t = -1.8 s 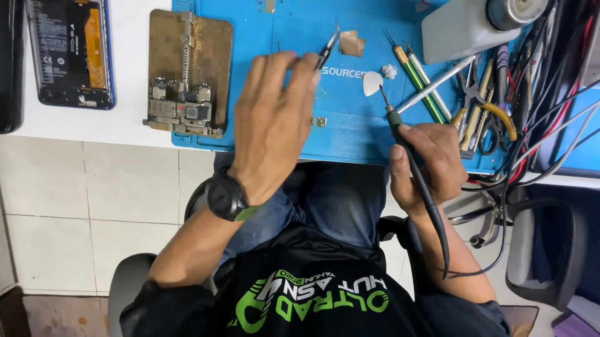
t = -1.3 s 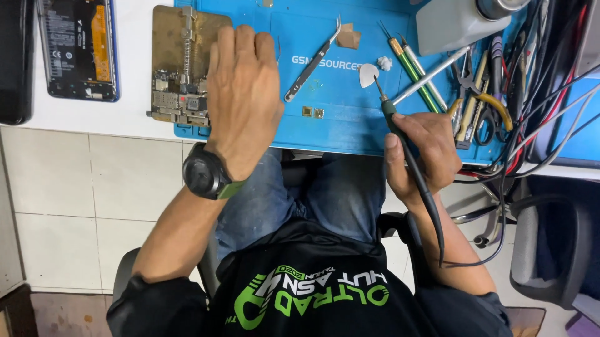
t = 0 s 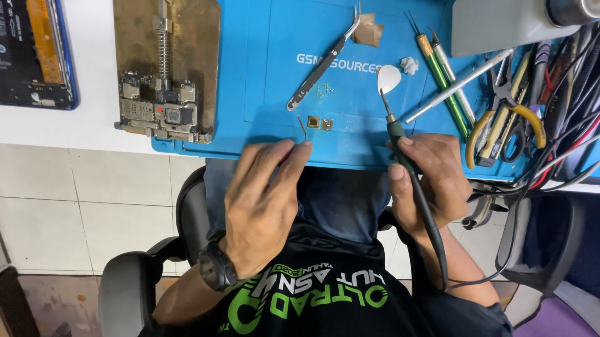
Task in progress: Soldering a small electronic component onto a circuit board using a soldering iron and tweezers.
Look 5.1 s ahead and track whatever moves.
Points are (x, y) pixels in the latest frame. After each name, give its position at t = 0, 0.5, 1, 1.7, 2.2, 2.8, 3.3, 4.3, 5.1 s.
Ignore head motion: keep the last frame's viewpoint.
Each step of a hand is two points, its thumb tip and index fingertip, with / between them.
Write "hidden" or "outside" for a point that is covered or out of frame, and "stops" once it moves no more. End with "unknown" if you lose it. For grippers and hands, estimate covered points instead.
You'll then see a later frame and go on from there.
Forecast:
soldering iron with green grip: (412, 175) (395, 196) (387, 194) (418, 192) (391, 184) (384, 166) (410, 179) (397, 196) (380, 196)
short strip of copper solder wick: (304, 129) (322, 134) (332, 136) (367, 192) (341, 170) (334, 158) (324, 138) (327, 136) (324, 132)
left hand: (295, 158)/(309, 148) (308, 156)/(326, 159) (327, 153)/(317, 149) (345, 214)/(311, 223) (334, 186)/(329, 181) (324, 163)/(322, 157) (312, 153)/(320, 152) (313, 148)/(325, 150) (313, 150)/(321, 148)
right hand: (394, 162)/(401, 144) (373, 184)/(382, 170) (369, 184)/(377, 171) (372, 202)/(399, 178) (345, 180)/(370, 168) (340, 161)/(364, 152) (402, 172)/(415, 136) (372, 181)/(381, 172) (356, 175)/(353, 169)

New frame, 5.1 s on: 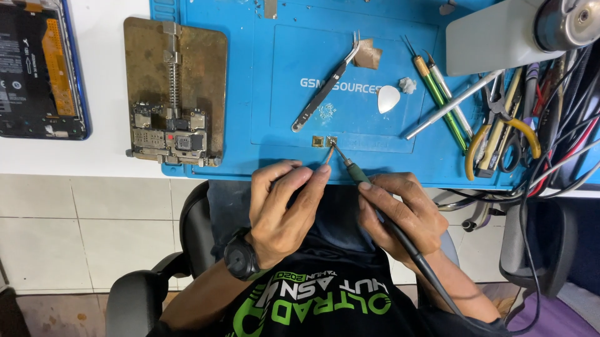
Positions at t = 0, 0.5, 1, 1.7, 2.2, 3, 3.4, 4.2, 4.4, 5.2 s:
soldering iron with green grip: (385, 214) (385, 214) (382, 215) (378, 208) (379, 207) (378, 210) (376, 210) (375, 206) (380, 210) (382, 217)
right hand: (360, 194)/(358, 189) (359, 195)/(358, 189) (355, 195)/(354, 192) (357, 191)/(355, 186) (357, 190)/(355, 187) (356, 193)/(354, 188) (353, 193)/(350, 186) (353, 188)/(349, 184) (359, 193)/(357, 188) (364, 207)/(362, 195)

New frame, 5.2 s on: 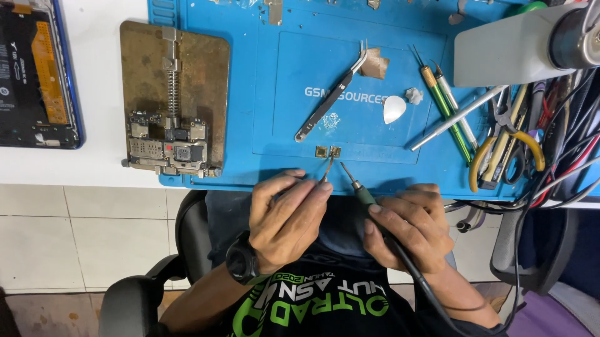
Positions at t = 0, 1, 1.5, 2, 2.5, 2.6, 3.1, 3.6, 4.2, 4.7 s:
soldering iron with green grip: (386, 232) (378, 222) (379, 226) (382, 232) stops
right hand: (368, 221)/(366, 209) (355, 206)/(352, 200) (353, 209)/(354, 200) (353, 213)/(353, 202) (354, 211)/(352, 202) (353, 211)/(352, 201) (355, 211)/(356, 202) (355, 211)/(357, 202) (358, 208)/(358, 201) (358, 213)/(360, 205)

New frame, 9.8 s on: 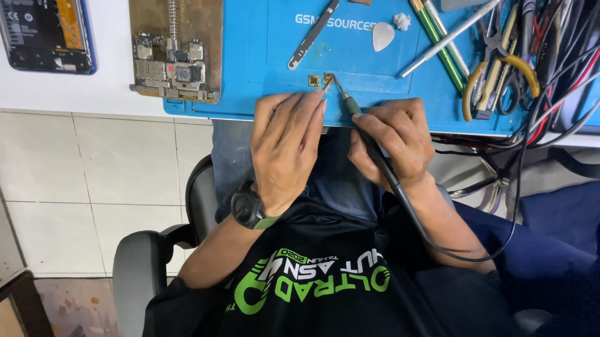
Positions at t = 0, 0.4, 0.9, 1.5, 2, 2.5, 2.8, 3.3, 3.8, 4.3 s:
short strip of copper solder wick: (327, 87) (326, 89) (322, 91) (316, 83) (312, 84) (323, 79) stops
small gold and silver square chip: (328, 78) (326, 79) (326, 77) (327, 75) (329, 74) (330, 70) (330, 67) stops
left hand: (323, 105)/(325, 93) (322, 110)/(323, 97) (316, 109)/(317, 99) (311, 100)/(314, 86) (305, 102)/(308, 88) (315, 103)/(320, 89) stops

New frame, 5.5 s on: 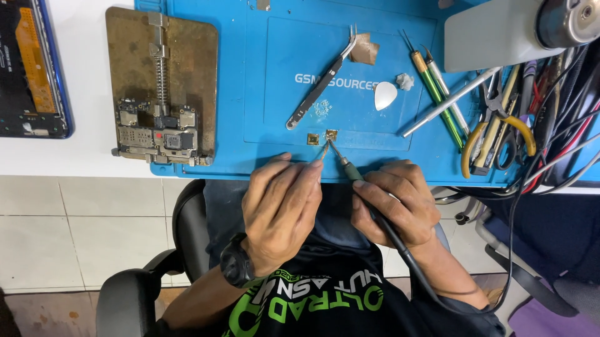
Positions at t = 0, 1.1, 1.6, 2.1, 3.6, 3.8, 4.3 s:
left hand: (316, 170)/(319, 164) (318, 170)/(323, 163) (321, 169)/(326, 162) (316, 169)/(320, 164) (325, 168)/(329, 161) (326, 167)/(331, 159) (316, 169)/(324, 158)

